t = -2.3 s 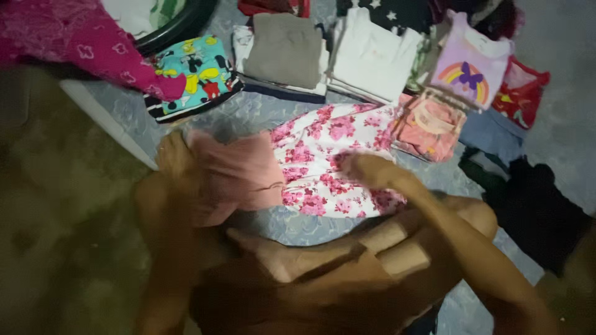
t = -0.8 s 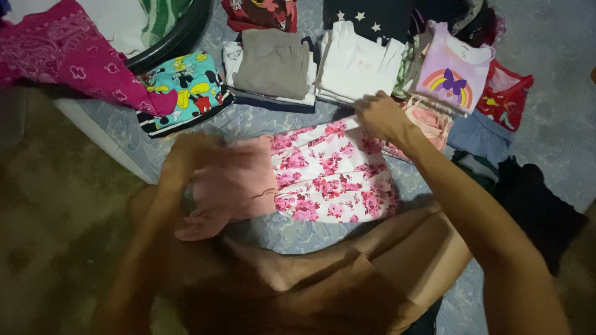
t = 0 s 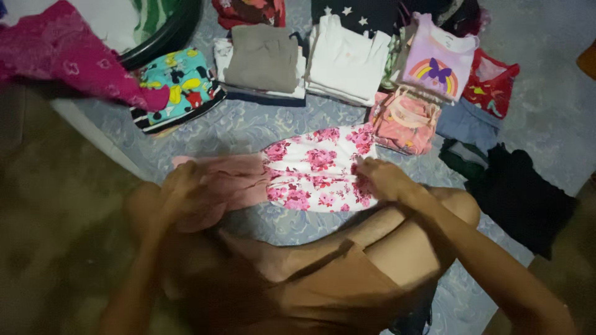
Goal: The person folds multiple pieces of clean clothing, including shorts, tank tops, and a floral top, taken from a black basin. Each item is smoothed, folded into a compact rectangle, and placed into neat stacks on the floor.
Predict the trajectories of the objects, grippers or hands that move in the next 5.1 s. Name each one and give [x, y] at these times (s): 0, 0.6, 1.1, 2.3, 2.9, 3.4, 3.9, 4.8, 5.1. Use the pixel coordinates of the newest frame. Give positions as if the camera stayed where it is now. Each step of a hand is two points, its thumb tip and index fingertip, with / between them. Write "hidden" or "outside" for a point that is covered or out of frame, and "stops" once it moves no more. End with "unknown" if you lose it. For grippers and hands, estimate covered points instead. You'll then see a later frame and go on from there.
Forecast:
pink and white floral dress: [275, 179] [283, 176] [257, 180] [250, 179] [280, 175] [300, 176] [304, 158] [319, 158] [385, 124]
left hand: [201, 172]/[190, 153] [331, 187]/[329, 160] [282, 173]/[282, 159] [186, 155]/[182, 146] [265, 120]/[262, 103] [290, 141]/[291, 122] [283, 148]/[272, 137] [307, 149]/[297, 145] [359, 112]/[347, 110]
right hand: [361, 181]/[360, 168] [360, 166]/[370, 172] [302, 180]/[307, 153] [236, 222]/[228, 193] [285, 188]/[282, 193] [307, 207]/[306, 215] [321, 152]/[335, 151] [329, 154]/[339, 152] [397, 127]/[407, 128]

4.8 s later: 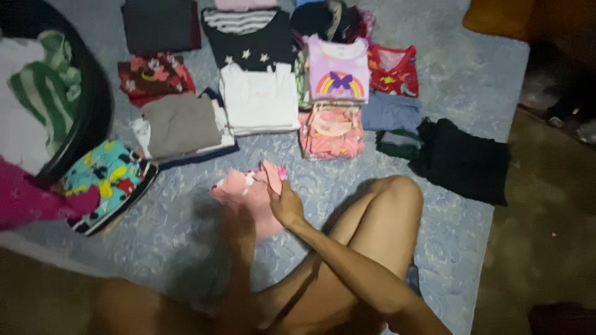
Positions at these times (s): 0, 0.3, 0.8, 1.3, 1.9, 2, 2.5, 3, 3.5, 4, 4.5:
pink and white floral dress: [255, 200] [290, 156] [339, 53] [335, 74] [348, 77] [338, 74] [355, 63] stops
magenta paisley bandana: [23, 197] [23, 197] [23, 197] [23, 197] [23, 197] [23, 197] [23, 197] outside [32, 76] outside outside
green striped cloth: [48, 88] [48, 88] [48, 88] [48, 88] [48, 88] [48, 88] [48, 88] [48, 88] [54, 40] outside outside
left hand: [243, 194]/[234, 193] [274, 146]/[265, 146] [324, 33]/[312, 38] [318, 51]/[309, 58] [336, 76]/[327, 58] [331, 82]/[322, 61] [223, 154]/[222, 150] outside [46, 72]/outside outside outside
right hand: [270, 188]/[281, 182] [317, 145]/[328, 141] [371, 36]/[373, 38] [362, 53]/[369, 57] [347, 75]/[350, 60] [338, 77]/[341, 63] [237, 149]/[233, 148] [176, 197]/[169, 194] [208, 181]/[207, 177] [194, 177]/[196, 176] [49, 138]/[43, 126]

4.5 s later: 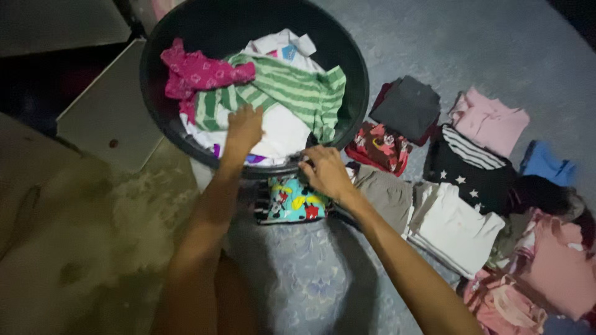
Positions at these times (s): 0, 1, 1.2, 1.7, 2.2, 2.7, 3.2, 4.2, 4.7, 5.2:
green striped cloth: [284, 91] [216, 67] [216, 76] stops
white tank top: [279, 130] [276, 107] [280, 99] [320, 141] [433, 297] outside outside outside outside outside
left hand: [262, 128]/[259, 112] [217, 76]/[213, 65] [262, 132]/[262, 122] [373, 82]/[361, 80] [427, 259]/[423, 218] [386, 265]/[374, 243] outside outside outside [367, 270]/[364, 261]
right hand: [303, 163]/[305, 152] [306, 138]/[304, 127] [305, 136]/[303, 129] [330, 136]/[376, 90] [545, 263]/[537, 245] [595, 291]/[563, 289] [557, 279]/[537, 264] outside outside outside

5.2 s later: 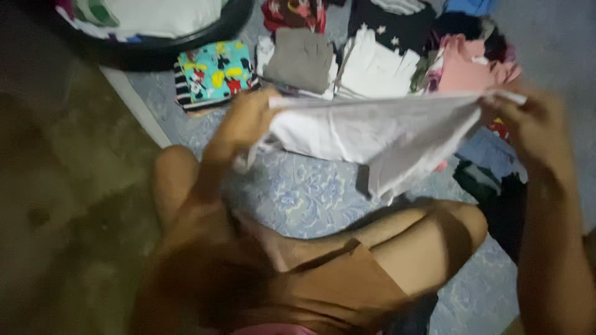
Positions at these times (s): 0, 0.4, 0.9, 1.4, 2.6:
white tank top: [372, 135] [385, 104] [337, 160] [326, 163] [323, 168]
left hand: [282, 113]/[279, 107] [258, 88]/[261, 77] [276, 189]/[279, 175] [227, 172]/[224, 168] [292, 107]/[289, 102]
right hand: [490, 103]/[488, 97] [512, 155]/[498, 144] [405, 212]/[400, 207] [405, 219]/[401, 213] [418, 124]/[415, 127]

